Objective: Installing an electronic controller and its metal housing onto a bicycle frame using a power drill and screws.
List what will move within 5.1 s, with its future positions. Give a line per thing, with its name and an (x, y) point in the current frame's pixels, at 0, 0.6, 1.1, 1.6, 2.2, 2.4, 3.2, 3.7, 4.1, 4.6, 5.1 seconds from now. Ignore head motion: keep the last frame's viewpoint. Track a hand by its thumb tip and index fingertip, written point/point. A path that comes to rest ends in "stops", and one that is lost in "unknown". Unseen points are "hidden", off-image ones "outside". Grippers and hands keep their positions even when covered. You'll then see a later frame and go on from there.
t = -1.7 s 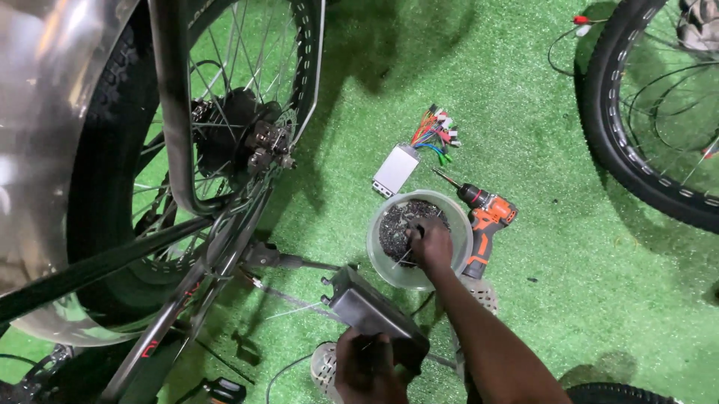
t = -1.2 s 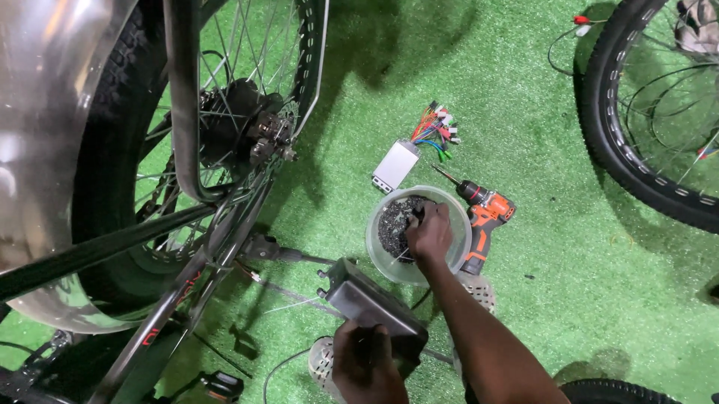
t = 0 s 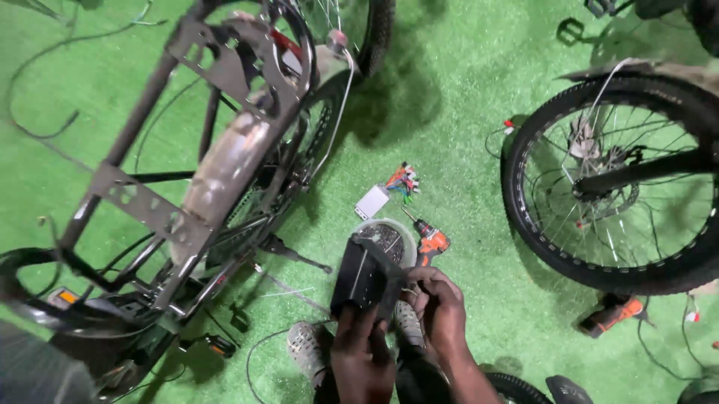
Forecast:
black metal controller housing: (366, 281) (422, 263) (386, 227) (317, 215) (305, 248) (364, 247) (279, 174) (216, 146) (206, 146) (193, 140) (193, 153)
left hand: (374, 323)/(380, 305) (439, 350)/(446, 316) (58, 178)/(78, 138) (137, 132)/(216, 127) (164, 79)/(208, 81) (235, 143)/(231, 113) (195, 153)/(205, 112) (192, 190)/(193, 126) (185, 172)/(200, 144) (163, 123)/(117, 46) (148, 100)/(161, 88)
right hand: (426, 284)/(410, 276) (480, 257)/(477, 285) (431, 254)/(439, 258) (325, 277)/(344, 268) (339, 261)/(342, 255) (384, 280)/(392, 273) (265, 197)/(285, 189) (196, 187)/(222, 167) (170, 179)/(203, 164) (162, 163)/(221, 149) (196, 209)/(274, 182)

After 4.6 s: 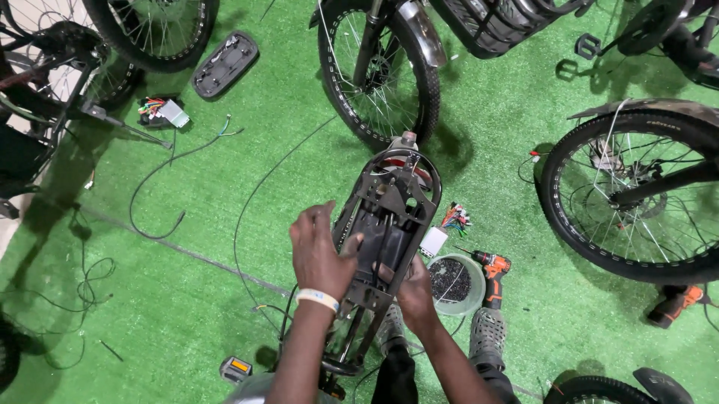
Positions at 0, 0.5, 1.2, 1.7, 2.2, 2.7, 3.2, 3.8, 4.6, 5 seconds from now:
left hand: (357, 239)/(330, 202) (353, 229)/(339, 213) (339, 238)/(344, 228) (352, 228)/(350, 222) (357, 228)/(349, 219) (356, 225)/(353, 220) (359, 232)/(354, 223) (341, 239)/(341, 246) (331, 262)/(325, 247) (334, 257)/(328, 243)
right hand: (379, 268)/(387, 246) (395, 290)/(411, 257) (412, 249)/(404, 241) (409, 243)/(394, 239) (413, 240)/(397, 237) (420, 236)/(400, 235) (430, 241)/(389, 231) (401, 236)/(371, 253) (415, 251)/(392, 256) (390, 258)/(381, 255)

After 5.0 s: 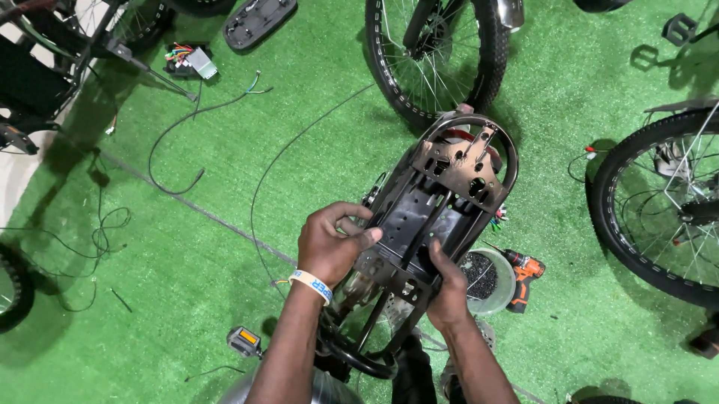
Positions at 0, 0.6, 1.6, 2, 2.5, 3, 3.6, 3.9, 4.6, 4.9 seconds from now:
left hand: (377, 235)/(370, 217) (400, 212)/(387, 229) (355, 242)/(375, 213) (365, 242)/(378, 223) (368, 217)/(376, 215) (390, 216)/(383, 214) (400, 191)/(396, 182) (404, 187)/(386, 179) (408, 187)/(382, 178) (403, 192)/(384, 185)
right hand: (440, 244)/(426, 240) (451, 262)/(434, 253) (433, 228)/(462, 250) (433, 233)/(470, 256) (459, 240)/(444, 248) (458, 238)/(432, 245) (496, 203)/(488, 205) (490, 208)/(444, 222) (476, 221)/(445, 235) (474, 225)/(441, 237)

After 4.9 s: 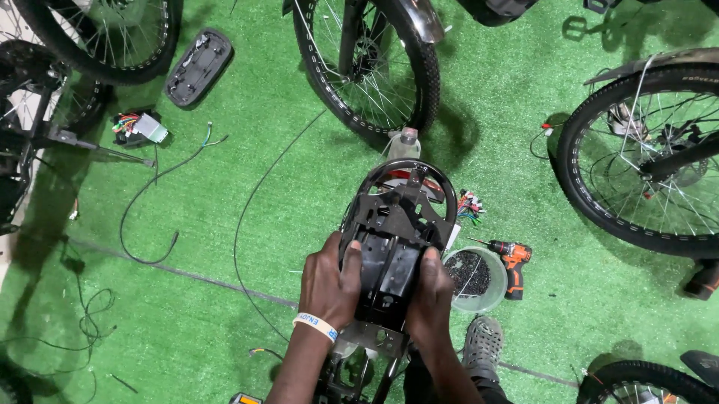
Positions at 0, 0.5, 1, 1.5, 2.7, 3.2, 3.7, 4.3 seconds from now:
left hand: (355, 242)/(340, 231) (356, 243)/(361, 241) (358, 238)/(359, 233) (355, 236)/(340, 225) (353, 205)/(355, 202) (360, 212)/(361, 207) stops
right hand: (431, 258)/(405, 273) (433, 254)/(407, 268) (429, 263)/(406, 276) (428, 260)/(413, 277) (385, 209)/(401, 199) (379, 202)/(378, 198) (374, 202)/(378, 199) (372, 204)/(376, 202)

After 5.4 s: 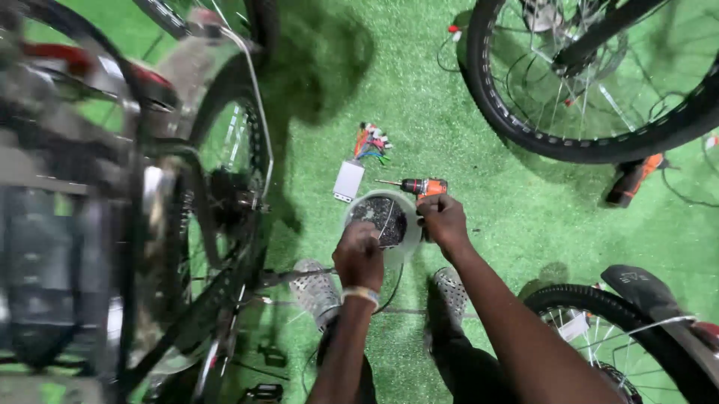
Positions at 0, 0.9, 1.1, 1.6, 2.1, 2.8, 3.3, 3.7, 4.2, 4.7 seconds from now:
orange and black cordless drill: (430, 190) (431, 187) (430, 191) (491, 193) (326, 289) outside outside (43, 150) (48, 152) outside
left hand: (370, 232)/(370, 224) (389, 202)/(389, 198) (390, 201)/(389, 200) (379, 237)/(380, 235) outside outside outside outside outside unknown
right hand: (417, 206)/(420, 207) (418, 209)/(438, 201) (418, 209)/(426, 209) (457, 205)/(453, 201) (273, 361)/(253, 306) outside/(32, 169) outside/(38, 174) (4, 225)/(43, 195) (6, 232)/(22, 207) outside

